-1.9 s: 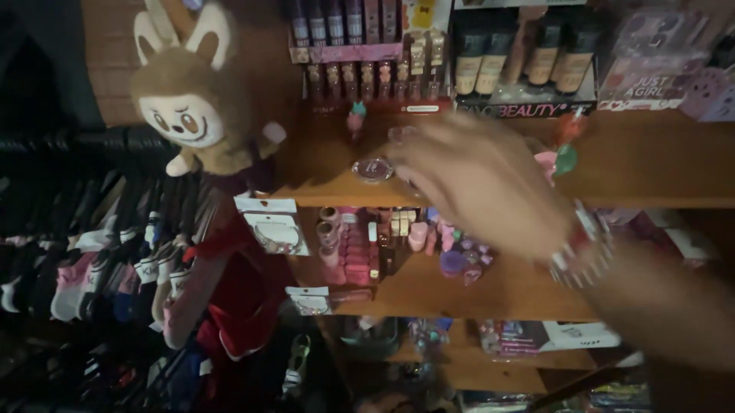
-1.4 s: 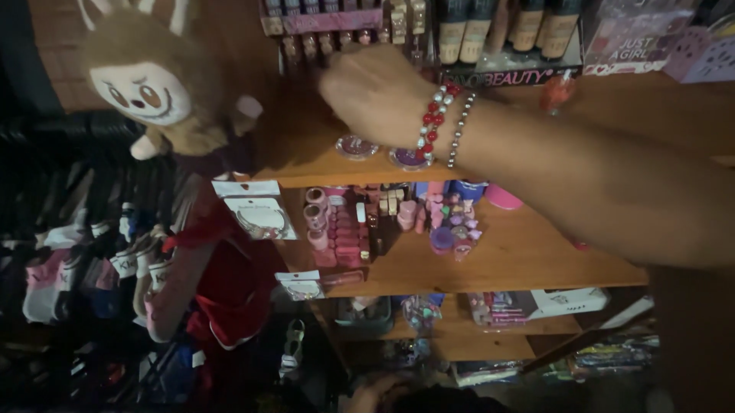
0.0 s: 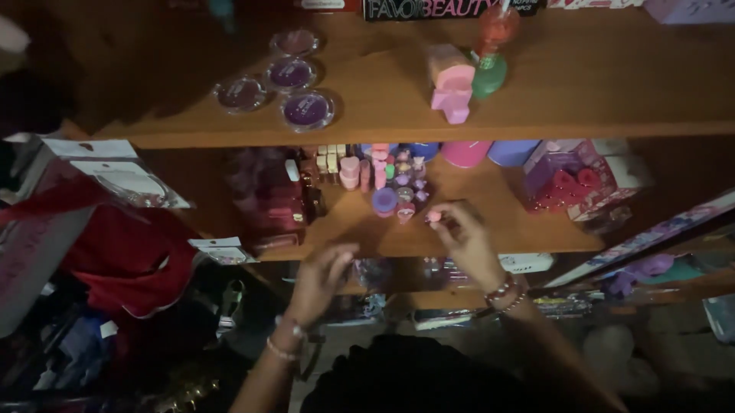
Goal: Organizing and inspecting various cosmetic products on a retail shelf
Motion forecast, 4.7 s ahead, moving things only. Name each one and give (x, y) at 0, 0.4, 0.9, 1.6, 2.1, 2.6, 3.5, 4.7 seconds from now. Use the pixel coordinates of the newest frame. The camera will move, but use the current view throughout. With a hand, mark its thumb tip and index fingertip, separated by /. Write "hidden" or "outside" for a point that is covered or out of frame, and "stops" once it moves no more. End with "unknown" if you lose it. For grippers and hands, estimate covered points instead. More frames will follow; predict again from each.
lip gloss with teal bunny cap: (223, 14) (223, 14) (223, 14) (223, 14) (223, 14) hidden hidden (430, 221)
left hand: (351, 254)/(356, 248) (352, 218)/(356, 232) (350, 220)/(352, 234) (346, 221)/(348, 234) (369, 236)/(363, 251) outside (309, 75)/(276, 69) (437, 226)/(422, 221)
right hand: (430, 223)/(432, 210) (426, 216)/(428, 204) (423, 215)/(426, 201) (471, 216)/(474, 208) (502, 202)/(492, 216) (501, 203)/(484, 203) stops

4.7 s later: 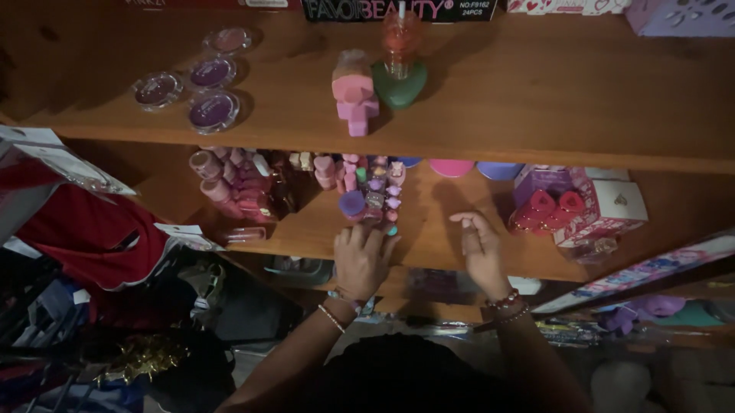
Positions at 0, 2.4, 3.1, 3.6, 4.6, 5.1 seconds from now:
pink popsicle-shaped lip gloss: (357, 112) (357, 112) (348, 115) (288, 119) (328, 219) (330, 217)
peach popsicle-shaped lip gloss: (353, 78) (464, 115) (477, 118) stops
left hand: (399, 236)/(385, 230) (333, 334)/(334, 304) (347, 143)/(295, 73) (290, 173)/(271, 146) (339, 225)/(320, 218) (338, 231)/(321, 205)
right hand: (469, 222)/(453, 218) (459, 126)/(465, 128) (487, 237)/(489, 221) (469, 237)/(473, 221) stops

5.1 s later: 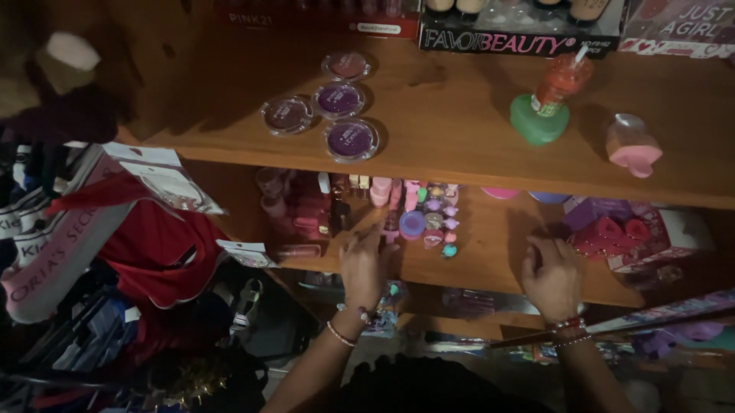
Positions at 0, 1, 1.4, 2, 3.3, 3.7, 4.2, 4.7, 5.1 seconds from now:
peach popsicle-shaped lip gloss: (633, 146) (633, 146) (633, 146) (620, 133) (408, 334) (391, 250) (388, 229) (385, 229) (382, 228)
left hand: (400, 245)/(383, 218) (390, 278)/(374, 249) (390, 320)/(382, 290) (394, 338)/(384, 321) (398, 351)/(399, 346) (377, 275)/(388, 266) (384, 244)/(382, 241) (376, 242)/(378, 237) (366, 269)/(366, 250)
right hand: (530, 250)/(529, 238) (531, 252)/(530, 240) (538, 274)/(542, 263) (635, 163)/(642, 157) (417, 359)/(414, 351) (450, 358)/(445, 353) (507, 365)/(494, 350) (510, 375)/(496, 350) (491, 364)/(480, 347)

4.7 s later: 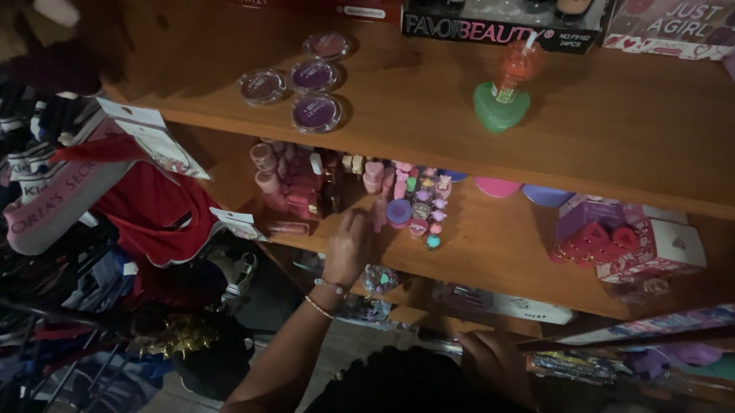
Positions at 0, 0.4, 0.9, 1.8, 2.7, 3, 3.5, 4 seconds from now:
green heart-shaped container: (501, 108) (501, 108) (501, 108) (501, 108) (383, 259) (330, 240) (339, 218) (322, 206)
left hand: (367, 225)/(369, 221) (354, 250)/(355, 232) (343, 307)/(345, 294) (309, 317)/(318, 304) (319, 330)/(333, 310) (314, 340)/(325, 325) (282, 340)/(292, 325) (271, 340)/(280, 325)
right hand: (468, 359)/(460, 335) (459, 351)/(451, 334) (454, 321)/(449, 312) (555, 107)/(538, 83) (397, 283)/(397, 277) (350, 255)/(329, 237) (360, 242)/(344, 222) (336, 249)/(341, 222)

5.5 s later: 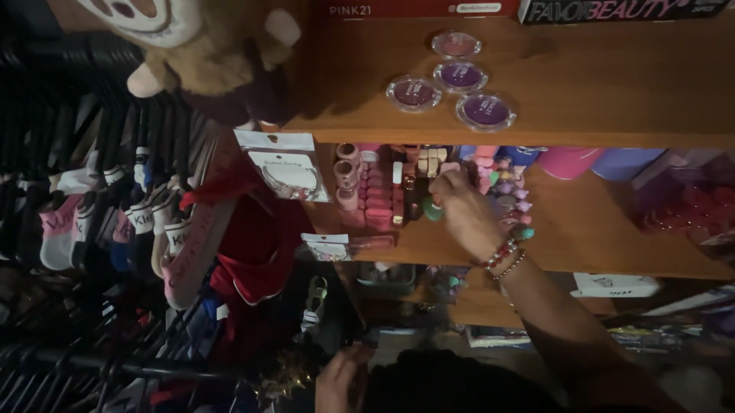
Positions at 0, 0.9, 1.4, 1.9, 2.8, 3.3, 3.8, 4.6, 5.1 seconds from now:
round purple eyeshadow compact: (486, 111) (486, 111) (474, 142) (419, 252) (419, 245) stops
left hand: (364, 367)/(372, 352) (389, 365)/(394, 346) (389, 371)/(394, 355) (381, 378)/(386, 361) (395, 370)/(401, 356) (443, 295)/(447, 281) (524, 67)/(508, 27) (507, 26)/(496, 42) (495, 264)/(483, 264)
right hand: (459, 202)/(435, 193) (482, 186)/(498, 159) (491, 149)/(489, 141) (425, 262)/(421, 256) (460, 275)/(449, 262) (622, 223)/(619, 220) (609, 245)/(596, 230) (625, 251)/(606, 235) (629, 235)/(611, 235)

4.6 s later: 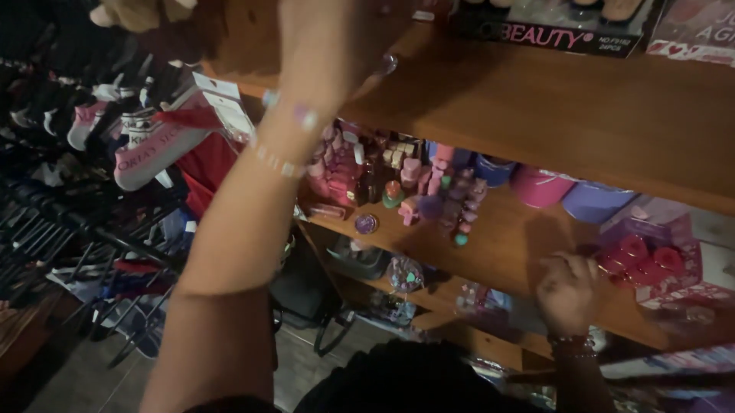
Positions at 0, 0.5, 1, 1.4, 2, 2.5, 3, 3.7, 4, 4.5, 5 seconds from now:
round purple eyeshadow compact: (387, 64) (387, 64) (387, 64) (387, 64) (387, 64) (382, 68) (409, 82) (425, 226) (428, 258) (423, 247) (423, 246)
left hand: (388, 20)/(375, 30) (402, 245)/(390, 240) (397, 240)/(386, 232) (395, 237)/(385, 232) (373, 166)/(368, 181) (398, 78)/(364, 21) (430, 96)/(388, 41) (435, 250)/(414, 208) (433, 267)/(420, 249) (437, 257)/(419, 249) (429, 257)/(416, 251)
right hand: (557, 283)/(542, 262) (564, 268)/(545, 262) (570, 262)/(548, 259) (569, 259)/(550, 258) (565, 285)/(548, 265) (559, 283)/(546, 264) (561, 283)/(544, 264) (562, 280)/(545, 263) (560, 270)/(545, 261) stops

